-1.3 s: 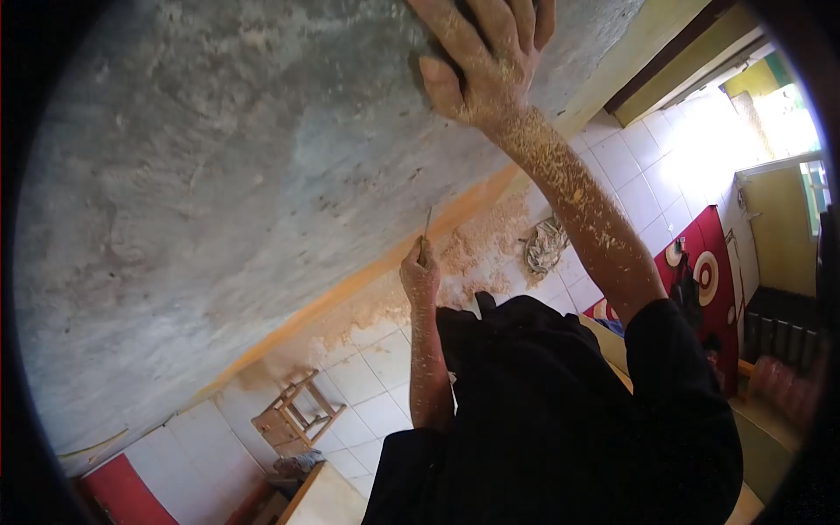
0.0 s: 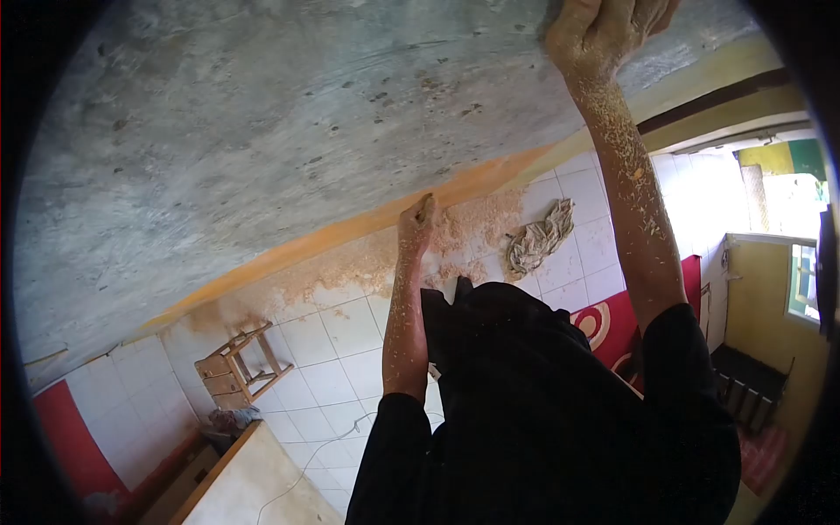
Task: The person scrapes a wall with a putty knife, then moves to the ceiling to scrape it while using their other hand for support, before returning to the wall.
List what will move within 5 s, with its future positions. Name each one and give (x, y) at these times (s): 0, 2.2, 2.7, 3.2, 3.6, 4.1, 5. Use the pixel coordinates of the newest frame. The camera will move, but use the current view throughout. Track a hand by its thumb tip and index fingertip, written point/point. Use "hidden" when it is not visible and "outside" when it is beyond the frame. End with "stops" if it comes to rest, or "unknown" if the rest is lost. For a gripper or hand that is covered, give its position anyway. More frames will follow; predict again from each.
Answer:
putty knife: (427, 201) hidden (437, 194) (441, 193) (448, 186) (467, 184) (444, 197)

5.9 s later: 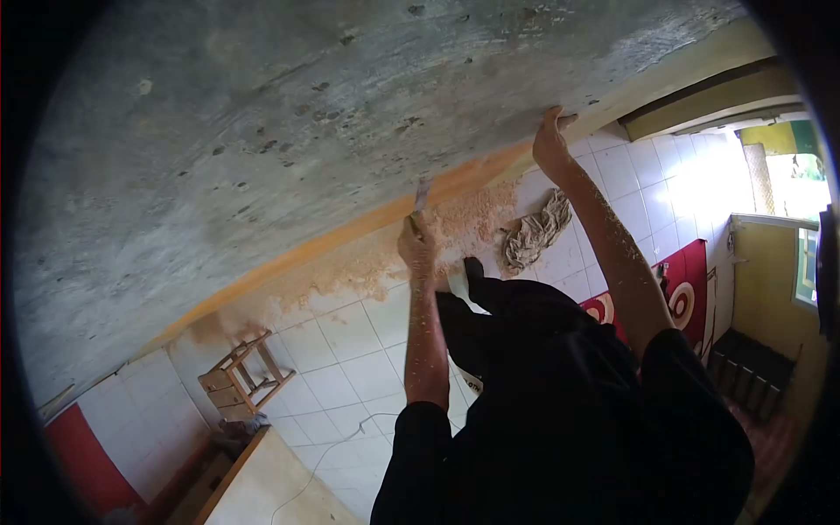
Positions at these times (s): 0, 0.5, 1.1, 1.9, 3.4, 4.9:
putty knife: (420, 205) (417, 205) (423, 201) (425, 199) (436, 186) (424, 201)
left hand: (420, 216)/(416, 220) (422, 208)/(420, 210) (426, 207)/(425, 217) (425, 208)/(432, 221) (434, 194)/(429, 195) (424, 213)/(436, 227)
right hand: (536, 123)/(567, 116) (538, 124)/(550, 117) (537, 108)/(564, 114) (552, 139)/(557, 129) (549, 139)/(548, 120) (552, 149)/(553, 138)

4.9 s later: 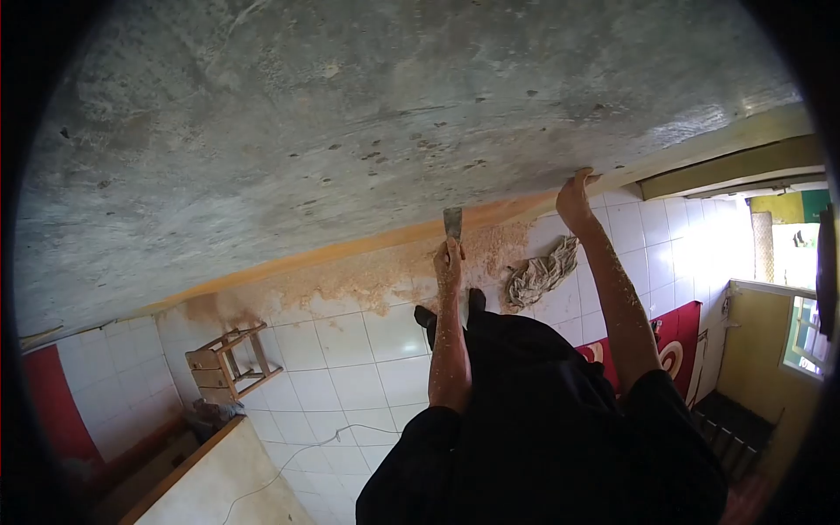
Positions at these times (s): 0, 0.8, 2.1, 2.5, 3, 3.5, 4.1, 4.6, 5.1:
putty knife: (453, 228) (445, 228) (411, 234) (390, 224) (379, 227) (343, 211) (417, 235) (442, 216) (439, 231)
left hand: (452, 240)/(459, 254) (443, 236)/(453, 246) (403, 242)/(425, 248) (386, 243)/(414, 258) (376, 251)/(410, 250) (349, 247)/(386, 239) (416, 249)/(429, 265) (440, 223)/(439, 226) (439, 244)/(432, 248)
right hand: (575, 201)/(577, 192) (572, 196)/(575, 187) (569, 162)/(617, 157) (527, 156)/(577, 136) (535, 154)/(598, 143) (535, 157)/(581, 138) (548, 164)/(642, 141) (549, 170)/(634, 143) (549, 169)/(632, 139)

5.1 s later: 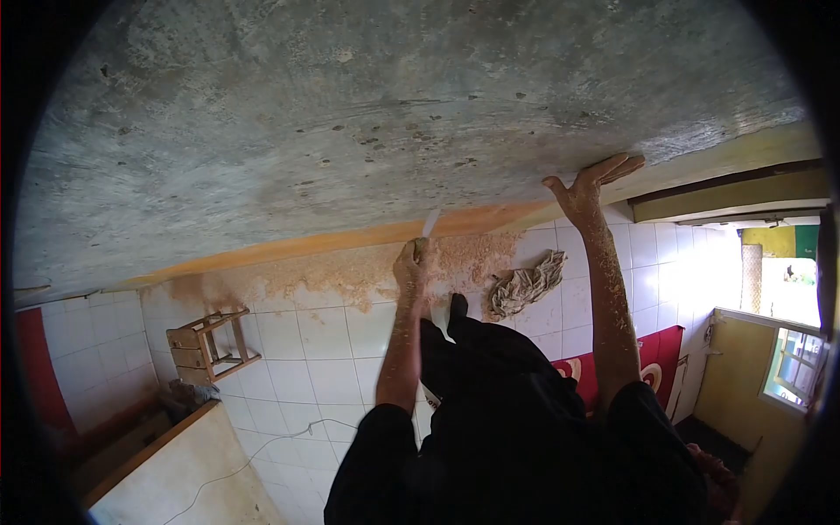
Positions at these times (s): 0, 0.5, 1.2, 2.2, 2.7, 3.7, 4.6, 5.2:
putty knife: (428, 230) (429, 241) (483, 218) (509, 217) (495, 219) (491, 221) (487, 224) (479, 224)
left hand: (427, 242)/(419, 245) (440, 239)/(433, 247) (483, 226)/(462, 244) (512, 223)/(492, 235) (499, 220)/(480, 234) (490, 223)/(497, 234) (491, 226)/(497, 238) (483, 228)/(490, 240)
right hand: (539, 177)/(622, 153) (540, 176)/(620, 153) (566, 168)/(653, 162) (567, 192)/(609, 157) (568, 187)/(628, 159) (573, 188)/(634, 163) stops

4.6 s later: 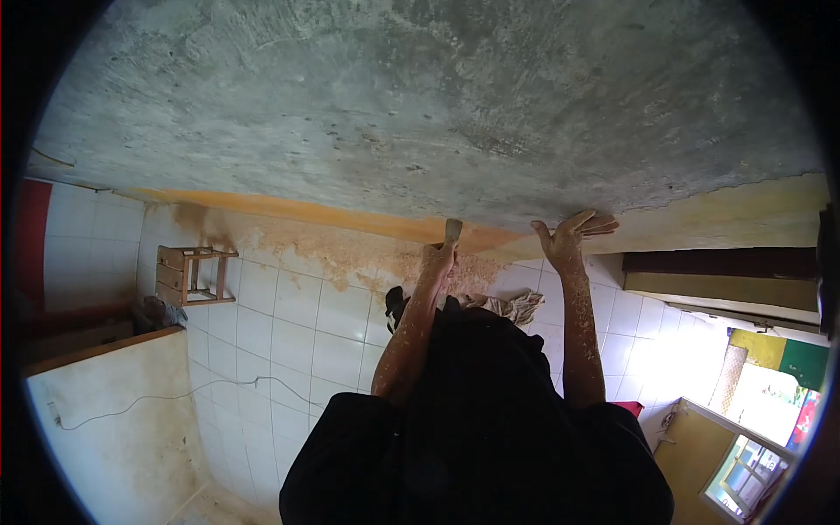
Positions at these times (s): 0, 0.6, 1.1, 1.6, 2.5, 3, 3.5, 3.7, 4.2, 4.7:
putty knife: (451, 236) (442, 233) (430, 232) (416, 232) (418, 231) (416, 228) (416, 232) (415, 228) (423, 230) (430, 233)
left hand: (454, 239)/(457, 251) (445, 238)/(448, 250) (434, 231)/(436, 246) (419, 226)/(422, 245) (421, 226)/(423, 243) (418, 230)/(419, 248) (419, 229)/(420, 246) (415, 226)/(419, 243) (427, 231)/(427, 246) (437, 227)/(436, 247)

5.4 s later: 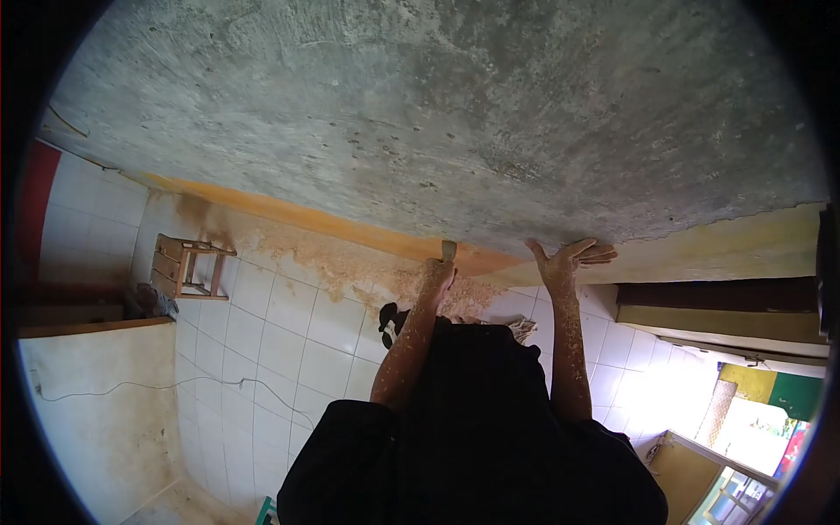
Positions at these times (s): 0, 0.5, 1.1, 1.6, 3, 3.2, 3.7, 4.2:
putty knife: (449, 255) (462, 260) (466, 259) (458, 259) (459, 259) (456, 260) (444, 254) (438, 250)
left hand: (454, 251)/(453, 270) (468, 256)/(468, 272) (469, 256)/(470, 272) (462, 256)/(463, 272) (463, 259)/(463, 271) (461, 257)/(461, 270) (449, 253)/(449, 268) (441, 246)/(442, 262)
right hand: (527, 247)/(590, 240) (526, 242)/(591, 238) (519, 250)/(564, 240) (518, 255)/(560, 245) (517, 256)/(559, 245) (518, 255)/(559, 244) (516, 252)/(564, 246) (517, 249)/(566, 241)

